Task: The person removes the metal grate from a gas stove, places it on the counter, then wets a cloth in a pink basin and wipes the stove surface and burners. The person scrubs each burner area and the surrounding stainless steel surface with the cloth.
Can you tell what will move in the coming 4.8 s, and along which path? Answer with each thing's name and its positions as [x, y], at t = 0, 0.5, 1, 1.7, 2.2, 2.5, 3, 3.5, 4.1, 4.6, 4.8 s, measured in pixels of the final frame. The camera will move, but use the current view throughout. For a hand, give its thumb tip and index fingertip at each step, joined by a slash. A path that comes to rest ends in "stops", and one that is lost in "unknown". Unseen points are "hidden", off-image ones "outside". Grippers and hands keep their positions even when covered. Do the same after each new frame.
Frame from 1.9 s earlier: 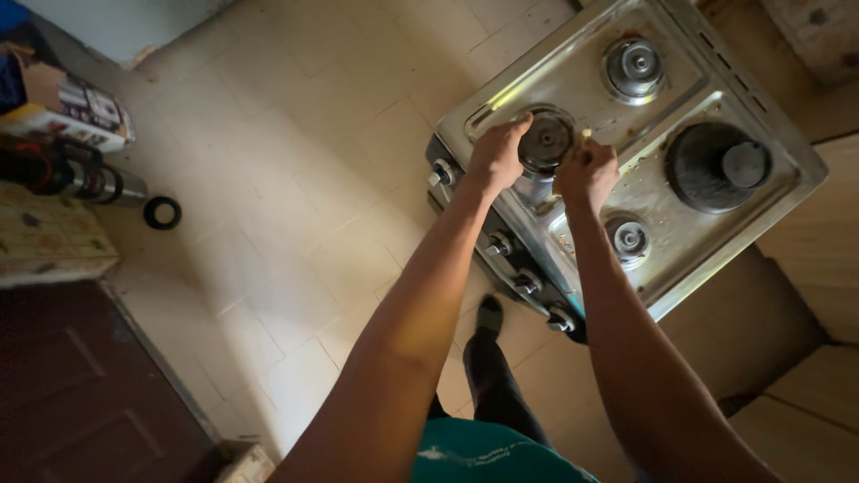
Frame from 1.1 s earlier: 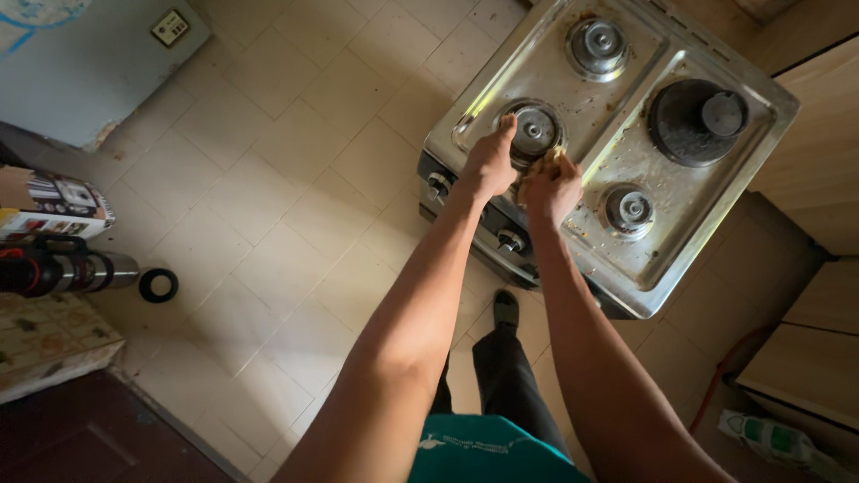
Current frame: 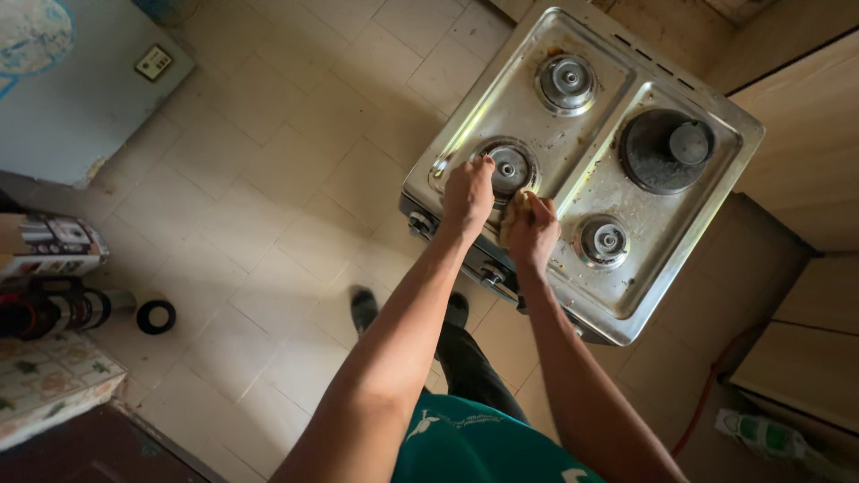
small yellowish cleaning cloth: [519, 207] [457, 214] [424, 241] [484, 191] [473, 178] [473, 189] [475, 217] [467, 226] [456, 232] [432, 237] [423, 231]
left hand: [483, 168]/[486, 166] [461, 203]/[457, 195] [433, 221]/[428, 229] [440, 199]/[453, 188] [431, 208]/[446, 179] [439, 205]/[454, 177] [447, 178]/[457, 172] [453, 173]/[447, 186] [460, 176]/[456, 190] [443, 219]/[447, 210] [437, 214]/[433, 210]
right hand: [525, 203]/[526, 191] [468, 211]/[482, 200] [405, 250]/[427, 228] [487, 196]/[497, 179] [477, 183]/[478, 169] [480, 196]/[477, 181] [475, 221]/[483, 214] [466, 232]/[469, 230] [451, 231]/[451, 235] [445, 230]/[457, 233] [435, 224]/[449, 231]

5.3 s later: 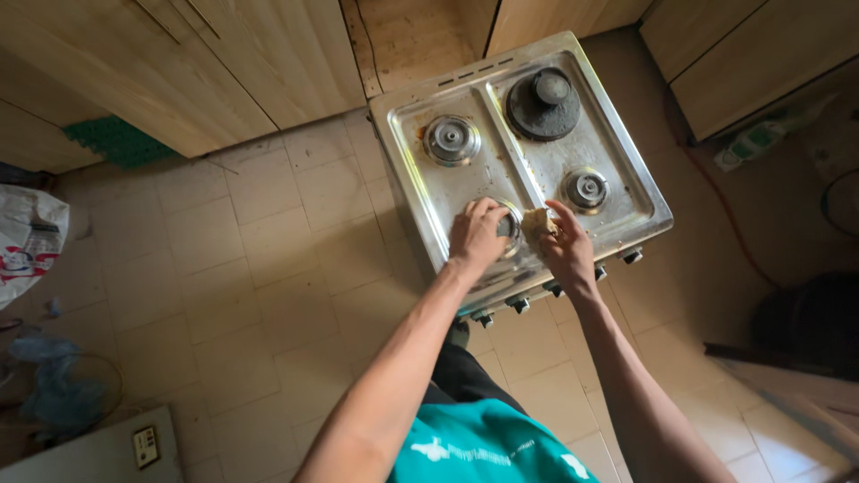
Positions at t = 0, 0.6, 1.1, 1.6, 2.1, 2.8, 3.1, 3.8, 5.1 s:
small yellowish cleaning cloth: [540, 225] [524, 211] [517, 209] [509, 230] [488, 252] [488, 247] [489, 228] [515, 211] [466, 231]
left hand: [505, 240]/[506, 213] [483, 229]/[495, 196] [486, 225]/[488, 199] [482, 229]/[482, 202] [484, 235]/[488, 206] [489, 236]/[485, 224] [496, 213]/[485, 223] [457, 216]/[473, 213] [456, 199]/[459, 205]
right hand: [543, 238]/[547, 206] [527, 208]/[530, 194] [522, 203]/[518, 196] [517, 230]/[520, 222] [501, 244]/[507, 238] [491, 243]/[506, 238] [476, 239]/[491, 224] [517, 205]/[528, 204] [471, 234]/[479, 228]

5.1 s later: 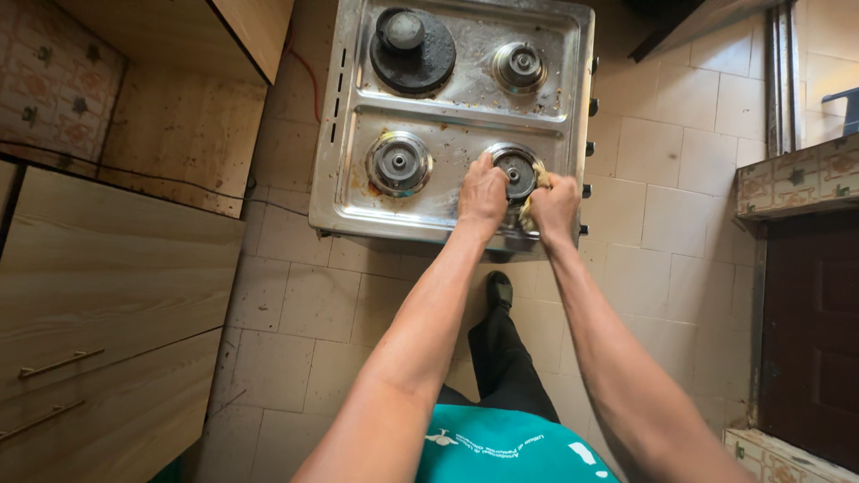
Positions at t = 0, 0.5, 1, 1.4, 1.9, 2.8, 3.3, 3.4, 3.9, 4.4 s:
small yellowish cleaning cloth: [534, 192] [518, 206] [532, 208] [500, 223] [493, 188] [394, 162] [393, 163] [392, 162] [398, 161] [413, 147]
left hand: [498, 185]/[505, 185] [500, 193]/[504, 185] [517, 195]/[505, 184] [492, 213]/[483, 221] [460, 216]/[444, 204] [434, 182]/[416, 168] [419, 176]/[416, 168] [426, 178]/[425, 181] [424, 181]/[426, 184] [422, 174]/[421, 178]
right hand: [544, 189]/[539, 177] [527, 207]/[521, 197] [538, 201]/[535, 187] [499, 252]/[504, 217] [511, 194]/[493, 173] [418, 158]/[401, 154] [412, 154]/[401, 150] [409, 149]/[401, 145] [418, 145]/[408, 139] [431, 141]/[427, 132]

